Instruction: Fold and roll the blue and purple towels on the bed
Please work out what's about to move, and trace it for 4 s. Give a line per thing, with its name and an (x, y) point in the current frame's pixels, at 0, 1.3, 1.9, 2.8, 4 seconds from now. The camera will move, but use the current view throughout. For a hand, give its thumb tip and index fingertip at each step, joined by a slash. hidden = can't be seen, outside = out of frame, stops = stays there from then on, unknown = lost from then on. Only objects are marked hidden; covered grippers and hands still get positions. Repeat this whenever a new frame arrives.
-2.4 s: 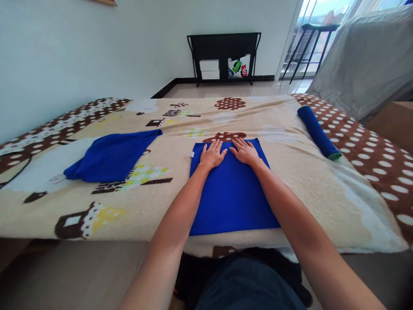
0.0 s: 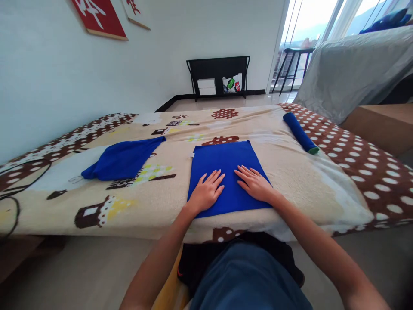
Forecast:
left hand: (223, 186)/(227, 174) (185, 214)/(191, 210) (185, 214)/(188, 211) (186, 207)/(189, 201) (218, 208)/(231, 196)
right hand: (240, 182)/(235, 171) (279, 204)/(273, 200) (277, 204)/(271, 200) (273, 194)/(273, 194) (244, 205)/(231, 196)

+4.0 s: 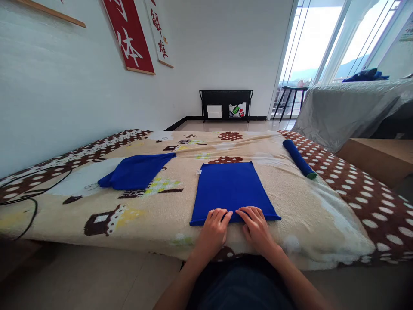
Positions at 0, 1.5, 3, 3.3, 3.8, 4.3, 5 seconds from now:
left hand: (222, 225)/(235, 214) (188, 221)/(194, 218) (200, 216)/(202, 209) (223, 208)/(227, 196) (197, 212)/(203, 203) (193, 214)/(201, 207) (193, 220)/(200, 210)
right hand: (247, 223)/(235, 213) (279, 215)/(273, 212) (258, 215)/(256, 206) (236, 218)/(235, 200) (255, 217)/(256, 198) (269, 213)/(261, 203) (268, 212)/(260, 202)

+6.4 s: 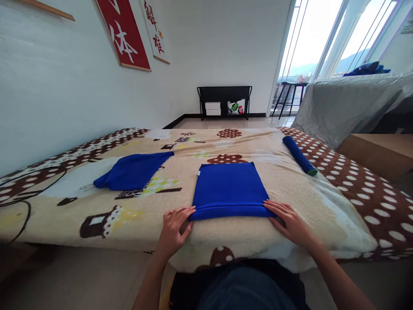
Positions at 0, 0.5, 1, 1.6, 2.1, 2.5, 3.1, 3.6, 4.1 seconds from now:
left hand: (190, 222)/(197, 210) (191, 219)/(197, 210) (193, 211)/(196, 208) (221, 206)/(231, 194) (202, 212)/(207, 200) (197, 214)/(204, 201) (195, 212)/(200, 203) (195, 209)/(198, 201) (191, 209)/(195, 206)
right hand: (272, 219)/(263, 205) (273, 217)/(267, 208) (271, 206)/(267, 205) (246, 208)/(236, 197) (264, 209)/(259, 194) (265, 208)/(260, 200) (268, 209)/(261, 198) (268, 206)/(265, 198) (270, 202)/(265, 199)

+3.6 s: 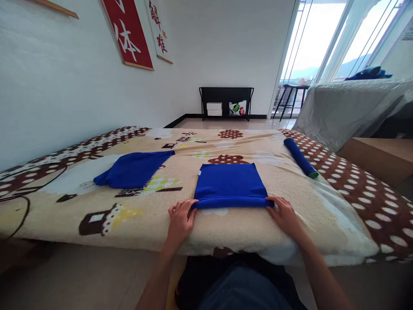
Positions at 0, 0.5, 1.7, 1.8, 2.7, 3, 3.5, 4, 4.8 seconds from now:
blue towel: (230, 187) (231, 192) (230, 190) (231, 190) (231, 193) (231, 192) (231, 193) (231, 197) (232, 198)
left hand: (195, 208)/(199, 201) (191, 209)/(195, 205) (198, 208)/(201, 198) (198, 206)/(200, 197) (209, 205)/(218, 195) (221, 210)/(223, 197) (196, 207)/(198, 200) (209, 207)/(220, 198) (193, 208)/(195, 199)
right hand: (269, 207)/(266, 199) (271, 203)/(266, 201) (267, 206)/(262, 198) (268, 203)/(264, 195) (255, 204)/(243, 194) (247, 210)/(243, 194) (267, 206)/(261, 196) (251, 209)/(241, 198) (272, 208)/(267, 201)

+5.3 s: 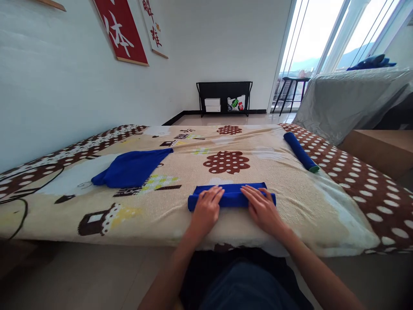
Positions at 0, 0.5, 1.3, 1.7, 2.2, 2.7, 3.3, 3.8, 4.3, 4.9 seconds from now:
blue towel: (232, 195) (233, 197) (233, 199) (232, 199) (233, 195) (231, 193) (238, 191) (255, 165) (290, 128) (287, 127)
left hand: (217, 203)/(227, 191) (204, 212)/(206, 196) (205, 197)/(213, 189) (228, 206)/(226, 192) (207, 204)/(204, 193) (202, 203)/(201, 190) (199, 202)/(197, 196) (251, 218)/(249, 207) (228, 203)/(227, 181) (157, 169)/(148, 168)
right hand: (251, 203)/(240, 190) (266, 209)/(261, 192) (260, 193)/(252, 186) (243, 206)/(237, 191) (262, 201)/(256, 187) (262, 201)/(260, 188) (274, 185)/(272, 182) (248, 130)/(249, 128) (308, 84)/(302, 75) (295, 132)/(295, 128)

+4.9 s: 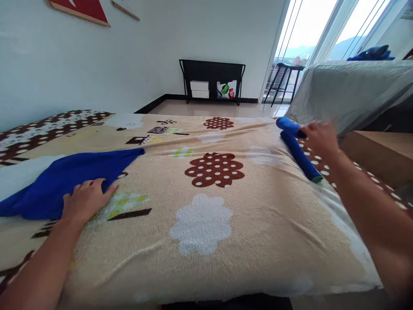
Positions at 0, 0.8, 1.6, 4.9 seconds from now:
blue towel: (292, 128) (318, 172) stops
blue towel: (65, 183) (52, 199) (221, 274) (203, 215)
left hand: (115, 183)/(104, 181) (112, 176)/(113, 179) (195, 202)/(196, 194) (68, 169)/(70, 154)
right hand: (301, 136)/(301, 130) (287, 172)/(282, 163) (288, 200)/(282, 199) (308, 151)/(307, 142)

